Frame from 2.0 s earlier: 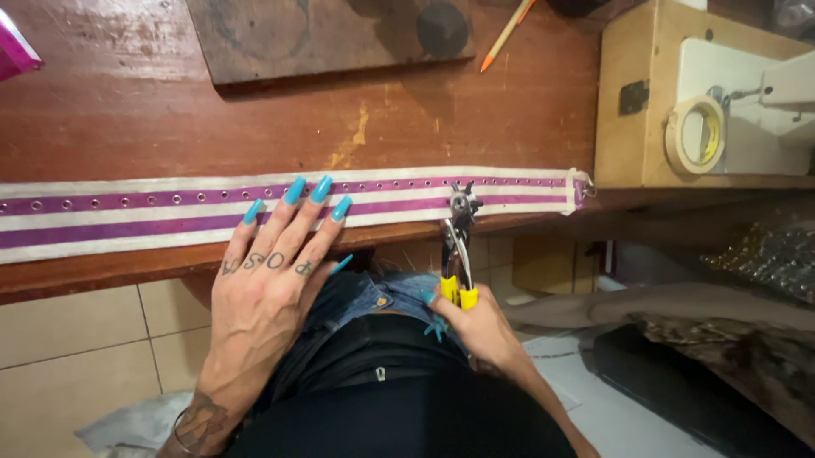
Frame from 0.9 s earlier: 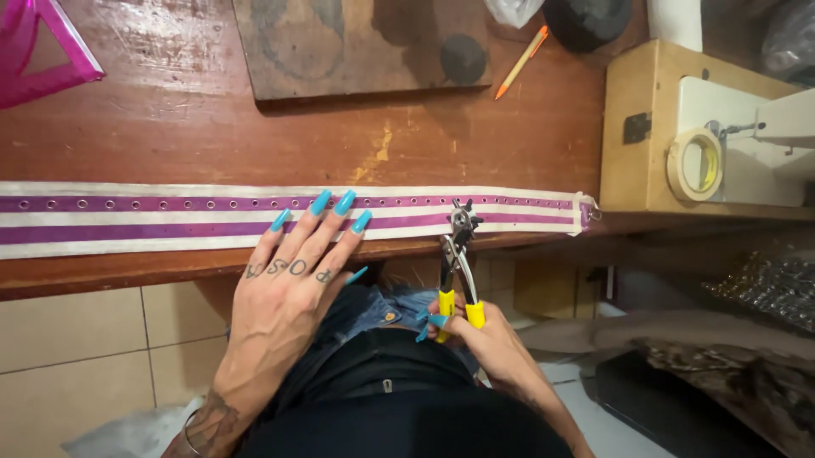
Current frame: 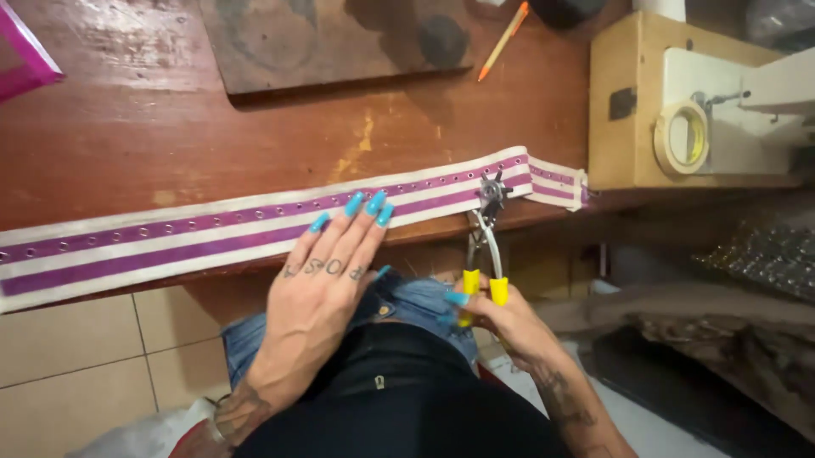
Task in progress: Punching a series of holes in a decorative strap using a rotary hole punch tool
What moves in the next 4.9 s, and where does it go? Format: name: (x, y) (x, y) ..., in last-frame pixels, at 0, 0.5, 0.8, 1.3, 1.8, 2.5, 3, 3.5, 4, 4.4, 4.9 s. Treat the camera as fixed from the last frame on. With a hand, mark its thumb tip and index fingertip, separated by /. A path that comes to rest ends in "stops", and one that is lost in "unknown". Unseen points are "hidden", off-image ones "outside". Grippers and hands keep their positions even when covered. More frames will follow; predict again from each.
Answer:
yellow-handled rotary hole punch: (485, 244) (469, 255) (474, 244) (473, 242) (472, 241) (472, 242) (471, 244) (483, 250) (465, 245) stops
left hand: (380, 260)/(384, 214) (372, 257)/(381, 215) (363, 254)/(376, 216) (364, 255)/(373, 214) (361, 255)/(377, 216) (362, 253)/(376, 215) (360, 258)/(375, 220) (350, 262)/(359, 220) stops
right hand: (459, 302)/(454, 295) (444, 314)/(434, 302) (446, 304)/(438, 296) (448, 302)/(441, 297) (454, 301)/(445, 296) (454, 296)/(444, 297) (445, 294)/(457, 311) (456, 296)/(444, 282) (451, 300)/(432, 293) stops

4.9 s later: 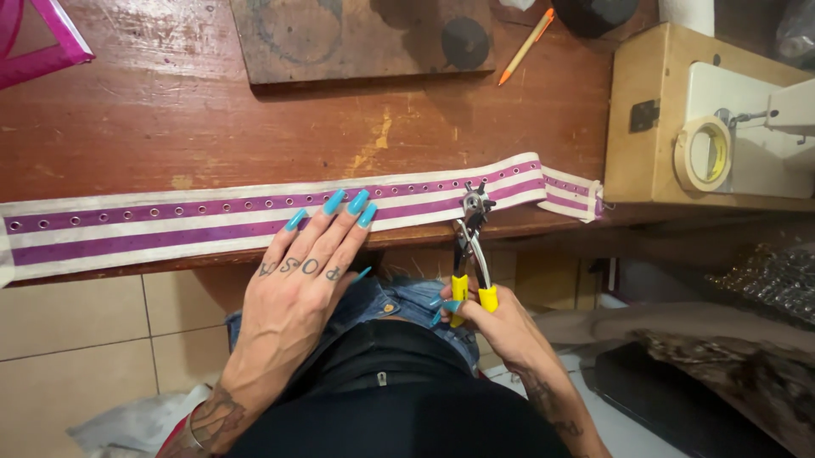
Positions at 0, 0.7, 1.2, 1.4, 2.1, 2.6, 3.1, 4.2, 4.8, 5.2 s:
yellow-handled rotary hole punch: (471, 248) (469, 251) (459, 253) (459, 254) (456, 255) (454, 258) (441, 258) (442, 258) (432, 266) (446, 259)
left hand: (355, 258)/(367, 214) (346, 261)/(358, 216) (339, 261)/(353, 216) (342, 259)/(352, 217) (340, 261)/(352, 216) (331, 269)/(344, 224) (330, 264)/(338, 223) (326, 267)/(337, 223) (317, 264)/(327, 224) (316, 264)/(325, 223)
right hand: (454, 302)/(440, 299) (446, 304)/(459, 314) (446, 314)/(427, 300) (445, 315)/(428, 304) (443, 314)/(427, 310) (432, 304)/(449, 324) (423, 318)/(409, 309) (421, 309)/(428, 326) (400, 330)/(395, 316) (420, 319)/(409, 305)

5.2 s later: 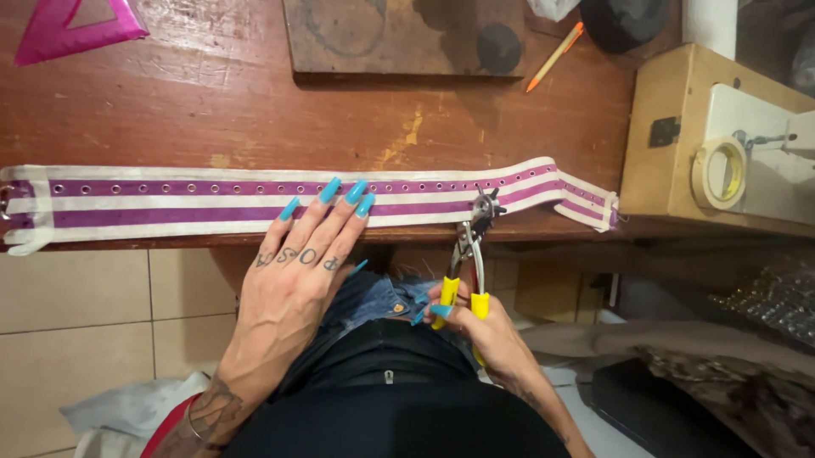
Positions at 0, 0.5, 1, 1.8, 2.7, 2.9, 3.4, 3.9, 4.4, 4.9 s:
purple and white striped strap: (362, 198) (360, 199) (360, 199) (361, 200) (359, 200) (358, 200) (357, 200) (358, 200) (357, 202) (387, 198)
yellow-handled rotary hole punch: (470, 254) (451, 254) (449, 254) (443, 256) (436, 257) (438, 257) (435, 257) (434, 257) (434, 258) (457, 250)
left hand: (350, 247)/(365, 207) (356, 247)/(366, 205) (351, 250)/(364, 208) (334, 256)/(335, 203) (322, 250)/(330, 204) (321, 249)/(331, 201) (324, 249)/(330, 202) (322, 250)/(330, 202) (321, 253)/(329, 205) (335, 252)/(353, 207)
right hand: (441, 311)/(430, 297) (436, 317)/(416, 305) (436, 314)/(417, 308) (419, 318)/(406, 303) (421, 318)/(402, 311) (417, 317)/(403, 312) (421, 322)/(402, 312) (419, 317)/(401, 311) (423, 317)/(405, 314) (429, 296)/(427, 316)

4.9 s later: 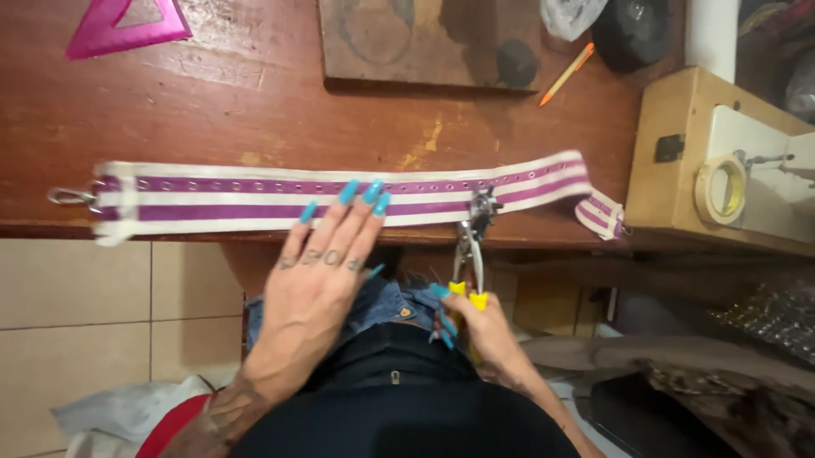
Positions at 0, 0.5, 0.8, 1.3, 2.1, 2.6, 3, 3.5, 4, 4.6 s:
purple and white striped strap: (414, 198) (421, 196) (421, 195) (423, 193) (429, 198) (442, 197) stops
left hand: (362, 249)/(382, 206) (369, 248)/(390, 207) (371, 248)/(392, 206) (372, 245)/(394, 201) (368, 250)/(366, 195) (369, 253)/(369, 209) (372, 260)/(370, 209) (369, 256)/(370, 209) (369, 260)/(368, 208) (354, 257)/(345, 200)
right hand: (443, 298)/(441, 318) (447, 311)/(434, 301) (449, 313)/(436, 304) (448, 305)/(432, 303) (443, 303)/(443, 325) (444, 308)/(433, 303) (455, 310)/(440, 302) (452, 310)/(437, 305) (449, 305)/(446, 318) (436, 309)/(427, 297)

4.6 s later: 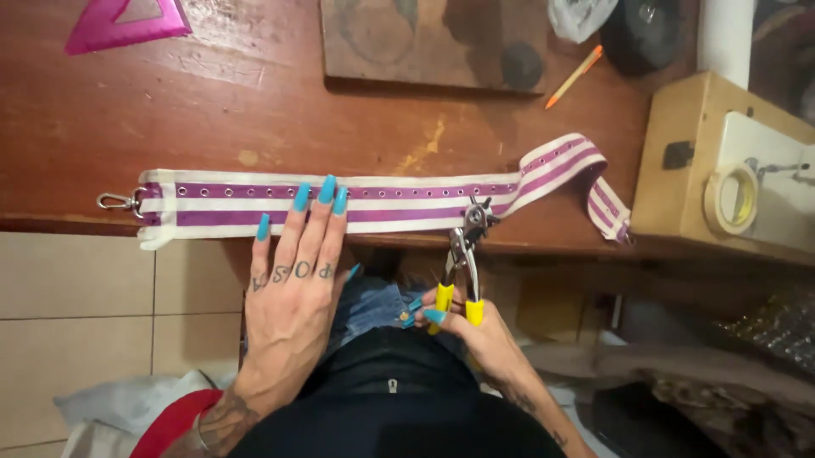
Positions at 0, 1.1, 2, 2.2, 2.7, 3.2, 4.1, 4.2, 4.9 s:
purple and white striped strap: (441, 202) (439, 201) (438, 204) (438, 205) (481, 203) (484, 206) stops
yellow-handled rotary hole punch: (463, 260) (459, 262) (457, 263) (456, 262) (489, 259) (491, 261) (488, 264) (499, 261) (479, 263)
left hand: (348, 259)/(339, 202) (346, 258)/(338, 202) (347, 261)/(339, 200) (351, 258)/(339, 201) (350, 273)/(347, 226) (347, 274)/(367, 228) stops
right hand: (432, 314)/(423, 302) (442, 320)/(423, 313) (442, 317)/(431, 324) (431, 309)/(440, 324) (464, 313)/(457, 309) (458, 319)/(448, 301) (473, 326)/(456, 304) (478, 321)/(459, 304) (464, 323)/(447, 313)

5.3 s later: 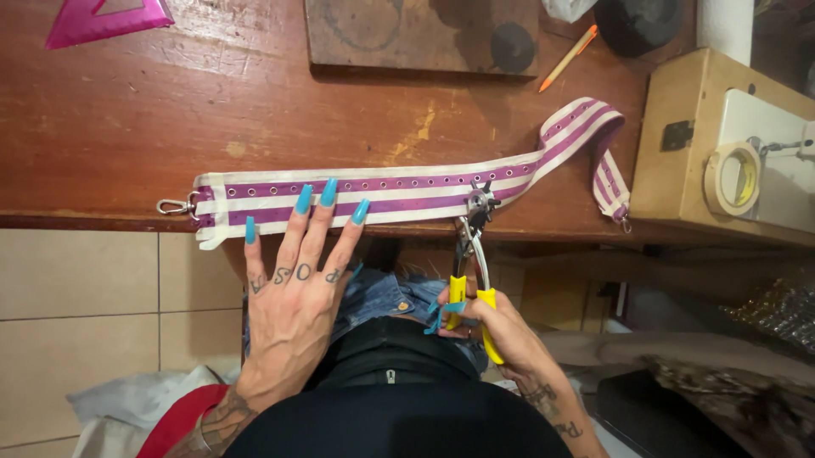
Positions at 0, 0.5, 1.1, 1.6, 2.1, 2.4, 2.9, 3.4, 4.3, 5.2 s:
purple and white striped strap: (478, 188) (477, 188) (478, 189) (479, 186) (483, 186) (484, 182) (478, 183) (476, 184) (503, 179) (517, 186)
left hand: (342, 263)/(358, 216) (344, 261)/(357, 217) (346, 260)/(358, 214) (313, 251)/(303, 197) (317, 252)/(303, 199) (315, 252)/(309, 199) (317, 255)/(306, 203) (314, 251)/(306, 202) (340, 256)/(330, 206) (346, 264)/(353, 215)
right hand: (457, 309)/(442, 304) (457, 310)/(441, 301) (452, 303)/(446, 311) (451, 299)/(456, 298) (461, 327)/(443, 286) (460, 299)/(449, 284) (454, 315)/(433, 293) (454, 318)/(433, 302) (455, 293)/(460, 300) (468, 312)/(446, 296)

